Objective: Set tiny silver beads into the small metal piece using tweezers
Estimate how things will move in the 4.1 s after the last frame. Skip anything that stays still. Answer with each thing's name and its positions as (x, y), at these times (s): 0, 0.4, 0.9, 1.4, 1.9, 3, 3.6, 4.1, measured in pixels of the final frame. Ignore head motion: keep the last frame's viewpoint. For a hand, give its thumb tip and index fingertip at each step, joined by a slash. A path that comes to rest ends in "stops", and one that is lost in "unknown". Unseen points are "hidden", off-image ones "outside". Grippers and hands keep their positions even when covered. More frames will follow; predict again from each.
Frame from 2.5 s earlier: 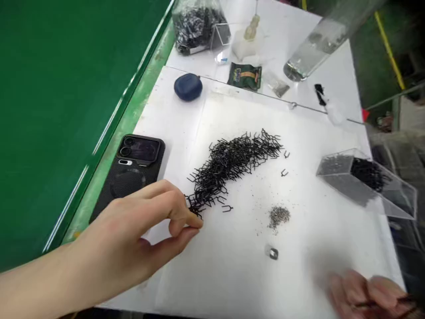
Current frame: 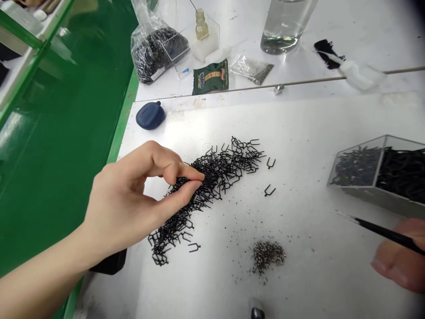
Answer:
black tweezers: hidden hidden hidden outside (424, 302) outside outside (343, 266)
left hand: (190, 179)/(171, 196) (193, 177)/(176, 189) (223, 169)/(211, 182) (247, 158)/(243, 164) (277, 170)/(275, 173) (317, 159)/(319, 159) (329, 137)/(338, 127) (310, 121)/(290, 107)

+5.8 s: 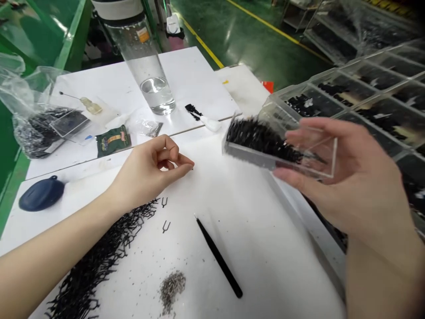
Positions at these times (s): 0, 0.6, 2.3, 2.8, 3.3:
clear plastic box of black parts: (279, 144) (320, 115) (236, 169) stops
left hand: (192, 166)/(170, 163) (225, 155)/(207, 147) (222, 214)/(202, 218) (257, 216)/(249, 217) (279, 232)/(269, 230)
right hand: (275, 170)/(313, 115) (300, 149)/(364, 94) (247, 192)/(262, 126) (295, 153)/(252, 123) (281, 153)/(245, 128)

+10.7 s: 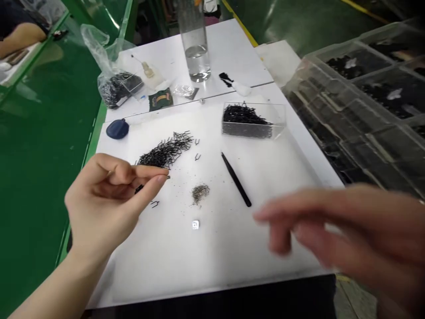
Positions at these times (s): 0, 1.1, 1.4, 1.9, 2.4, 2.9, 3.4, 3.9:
left hand: (161, 180)/(124, 191) (162, 182)/(146, 188) (169, 183)/(155, 188) (172, 177)/(156, 180) (183, 168)/(164, 168) (189, 167)/(174, 165) (184, 153)/(164, 152) (190, 160)/(176, 157)
right hand: (280, 225)/(260, 214) (241, 164)/(240, 167) (230, 153)/(234, 155) (227, 151)/(225, 152) (225, 150)/(222, 151) (228, 150)/(222, 152) (229, 151)/(220, 150) (229, 159)/(220, 155)

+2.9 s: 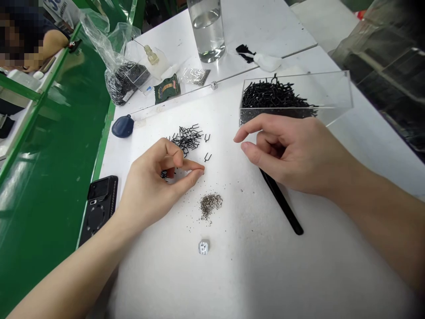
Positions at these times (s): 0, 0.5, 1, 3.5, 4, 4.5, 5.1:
left hand: (197, 171)/(176, 170) (188, 153)/(161, 154) (198, 161)/(179, 158) (120, 222)/(84, 247) (118, 231)/(81, 261) (164, 222)/(142, 238) (178, 201)/(156, 206)
right hand: (249, 148)/(239, 150) (250, 149)/(237, 148) (250, 160)/(237, 154) unknown

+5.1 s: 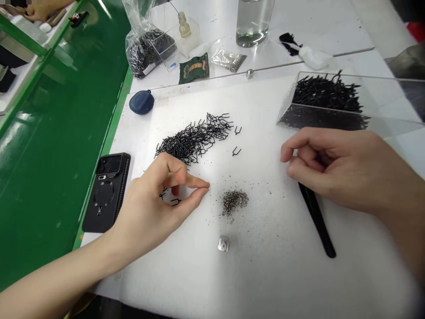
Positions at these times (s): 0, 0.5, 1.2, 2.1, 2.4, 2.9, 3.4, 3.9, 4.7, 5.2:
left hand: (200, 190)/(182, 192) (223, 174)/(210, 168) (262, 176)/(257, 168) (275, 185)/(265, 175) (282, 180)/(261, 164) (288, 187)/(275, 174) (282, 227)/(280, 223) (257, 221)/(259, 232) (192, 219)/(179, 238) (207, 216)/(189, 230)
right hand: (264, 156)/(272, 155) (298, 167)/(289, 168) (296, 166)/(289, 166) (293, 163)/(286, 162) (293, 163)/(286, 163) (298, 165)/(293, 162) (297, 166)/(295, 163) (300, 166)/(297, 165) (299, 166)/(291, 167) (300, 167)/(291, 168)

